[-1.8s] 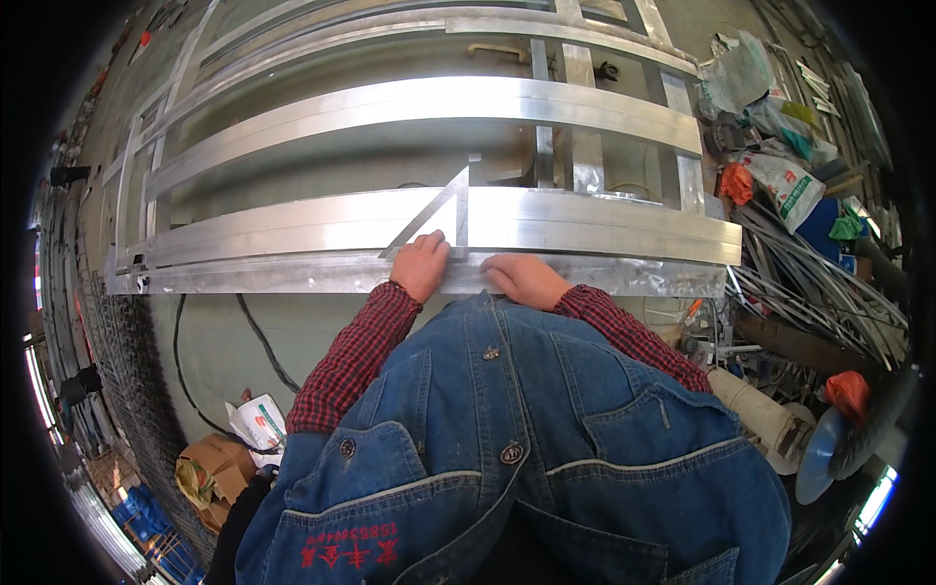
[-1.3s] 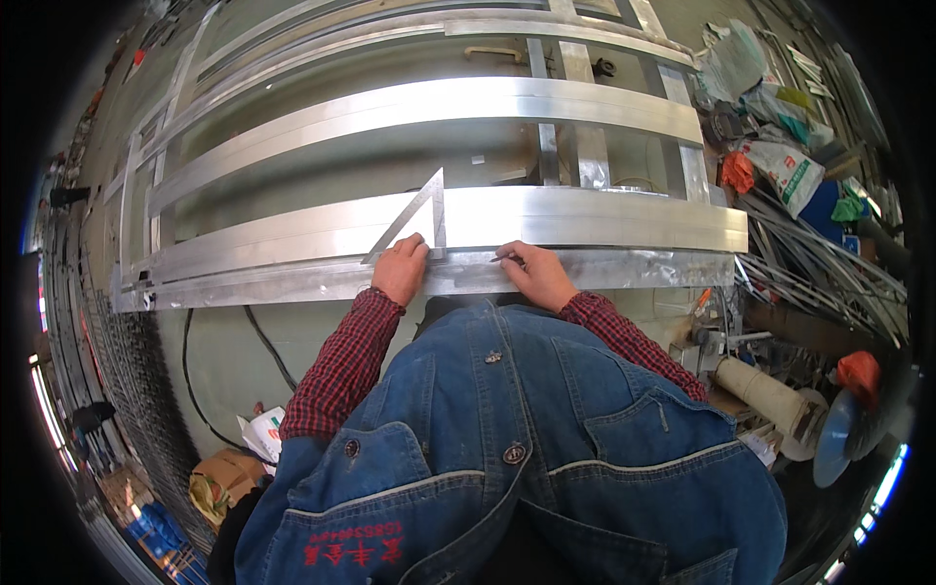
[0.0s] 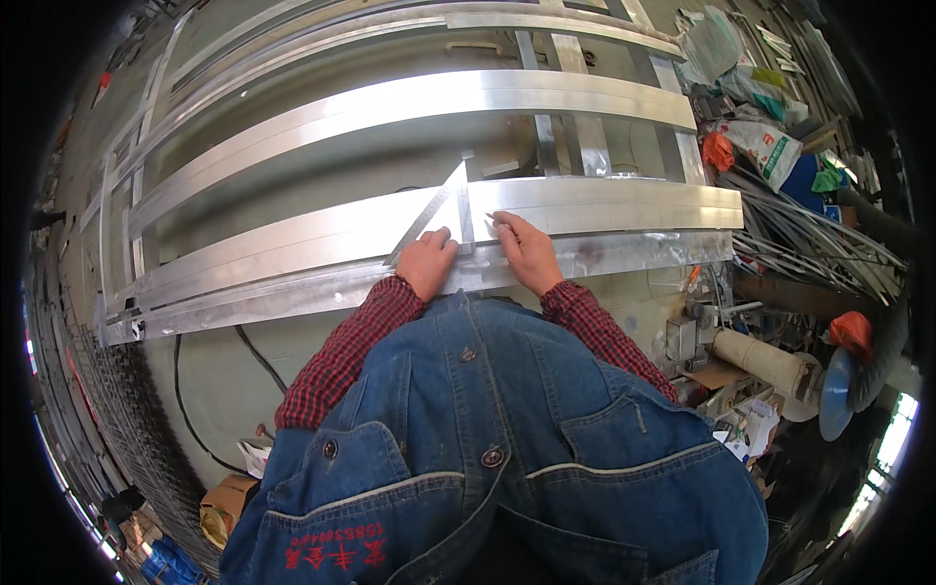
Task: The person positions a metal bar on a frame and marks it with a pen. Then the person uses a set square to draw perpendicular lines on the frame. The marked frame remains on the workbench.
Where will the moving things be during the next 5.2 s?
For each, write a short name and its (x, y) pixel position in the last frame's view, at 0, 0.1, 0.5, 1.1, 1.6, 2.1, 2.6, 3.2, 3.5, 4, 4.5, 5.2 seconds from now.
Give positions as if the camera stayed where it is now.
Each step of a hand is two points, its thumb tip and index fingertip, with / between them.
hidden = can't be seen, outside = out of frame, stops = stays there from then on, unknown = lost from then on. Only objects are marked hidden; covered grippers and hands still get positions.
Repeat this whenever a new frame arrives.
metal triangular set square: (443, 219) (442, 219) (442, 219) (441, 220) (441, 220) (442, 221) (441, 221) (409, 225) stops
thin marking pen: (494, 219) (492, 216) (494, 214) (491, 212) (479, 197) (474, 194) (486, 261) (477, 233) (484, 233) (472, 233) (461, 225) (436, 199)
left hand: (448, 256)/(449, 246) (448, 259)/(449, 249) (447, 257)/(448, 247) (446, 258)/(448, 248) (447, 259)/(449, 247) (446, 259)/(449, 247) (445, 259)/(447, 248) (416, 261)/(418, 249) stops
right hand: (503, 228)/(497, 214) (500, 226)/(493, 211) (501, 224)/(495, 211) (500, 225)/(493, 208) (487, 211)/(479, 191) (481, 209)/(475, 190) (493, 266)/(485, 257) (479, 240)/(479, 231) (477, 240)/(478, 233) (473, 239)/(469, 231) (465, 236)/(462, 221) (443, 218)/(436, 197)

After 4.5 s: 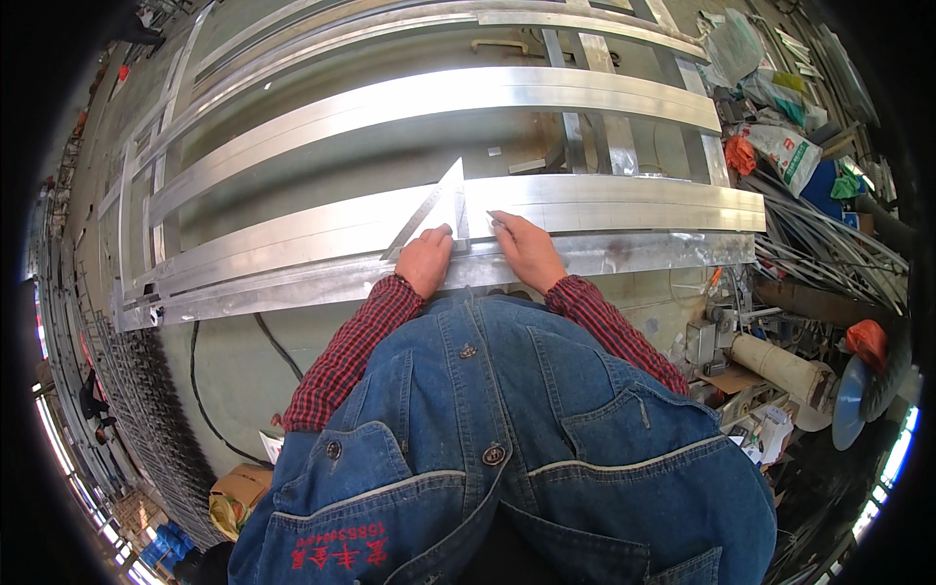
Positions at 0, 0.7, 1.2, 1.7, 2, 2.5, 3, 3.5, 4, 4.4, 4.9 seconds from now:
metal triangular set square: (439, 216) (441, 217) (431, 218) (406, 222) (407, 222) (409, 222) (409, 221) (409, 222) (410, 222) (409, 222) (382, 226)
thin marking pen: (494, 218) (470, 191) (478, 265) (483, 235) (469, 233) (461, 222) (457, 218) (447, 207) (434, 192) (441, 246) (440, 241)
left hand: (445, 252)/(448, 241) (444, 254)/(448, 242) (437, 253)/(438, 242) (412, 259)/(415, 245) (412, 259)/(415, 246) (414, 259)/(416, 248) (413, 258)/(415, 248) (413, 259)/(416, 248) (413, 261)/(416, 249) (415, 260)/(416, 249) (388, 264)/(390, 251)
right hand: (498, 229)/(495, 214) (476, 211)/(469, 190) (490, 264)/(487, 259) (473, 241)/(474, 235) (469, 234)/(466, 233) (464, 225)/(463, 220) (459, 225)/(458, 217) (452, 219)/(447, 204) (441, 210)/(435, 192) (447, 256)/(442, 247) (441, 248)/(442, 242)

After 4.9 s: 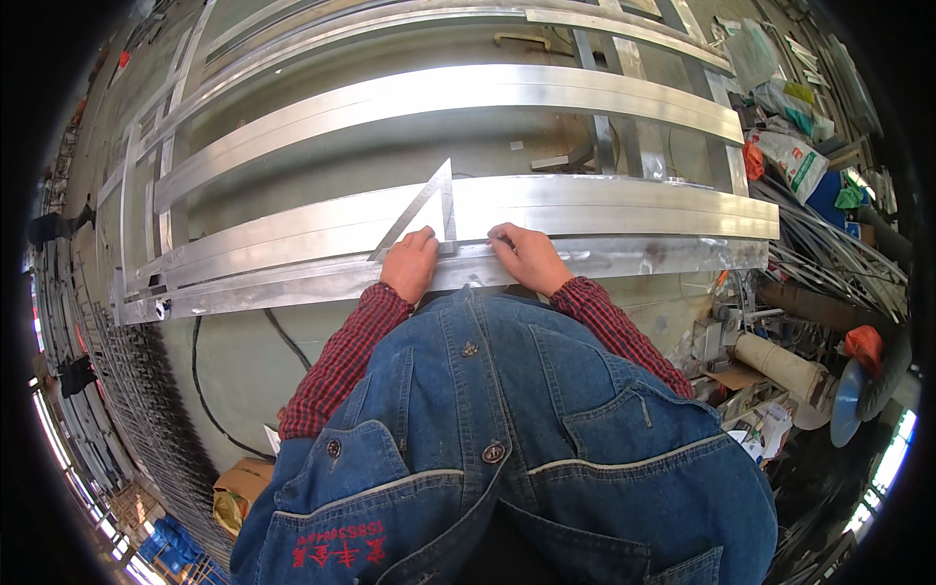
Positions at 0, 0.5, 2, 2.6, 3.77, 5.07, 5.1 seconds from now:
metal triangular set square: (426, 218) (420, 218) (418, 220) (390, 223) (390, 223) (359, 227) (357, 228)
thin marking pen: (494, 237) (495, 233) (463, 271) (444, 259) (420, 195) (425, 262) (423, 262)
left hand: (431, 258)/(434, 244) (425, 257)/(428, 244) (423, 258)/(426, 245) (395, 260)/(398, 247) (394, 261)/(396, 249) (368, 262)/(370, 252) (365, 262)/(367, 253)
right hand: (496, 244)/(495, 238) (489, 240)/(492, 233) (465, 279)/(458, 270) (443, 265)/(443, 257) (428, 214)/(420, 196) (425, 268)/(425, 262) (422, 267)/(424, 262)

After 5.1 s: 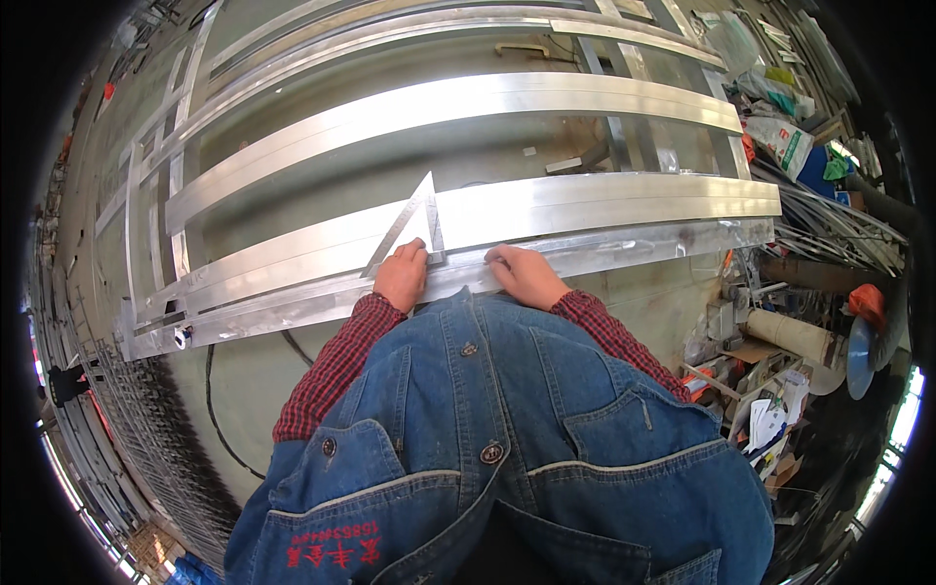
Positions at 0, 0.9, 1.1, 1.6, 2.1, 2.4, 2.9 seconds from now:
metal triangular set square: (412, 233) (415, 231) (415, 231) (415, 231) (417, 231) (416, 232) (393, 237)
thin marking pen: (491, 260) (475, 257) (475, 256) (459, 226) (442, 199) (443, 214) (454, 262)
left hand: (423, 267)/(424, 258) (425, 266)/(424, 257) (422, 268)/(424, 258) (424, 267)/(426, 256) (423, 269)/(425, 256) (423, 269)/(426, 256) (403, 273)/(403, 259)
right hand: (493, 264)/(491, 260) (476, 261)/(474, 255) (476, 258)/(474, 254) (466, 235)/(458, 221) (454, 217)/(441, 200) (456, 232)/(445, 217) (455, 269)/(453, 263)

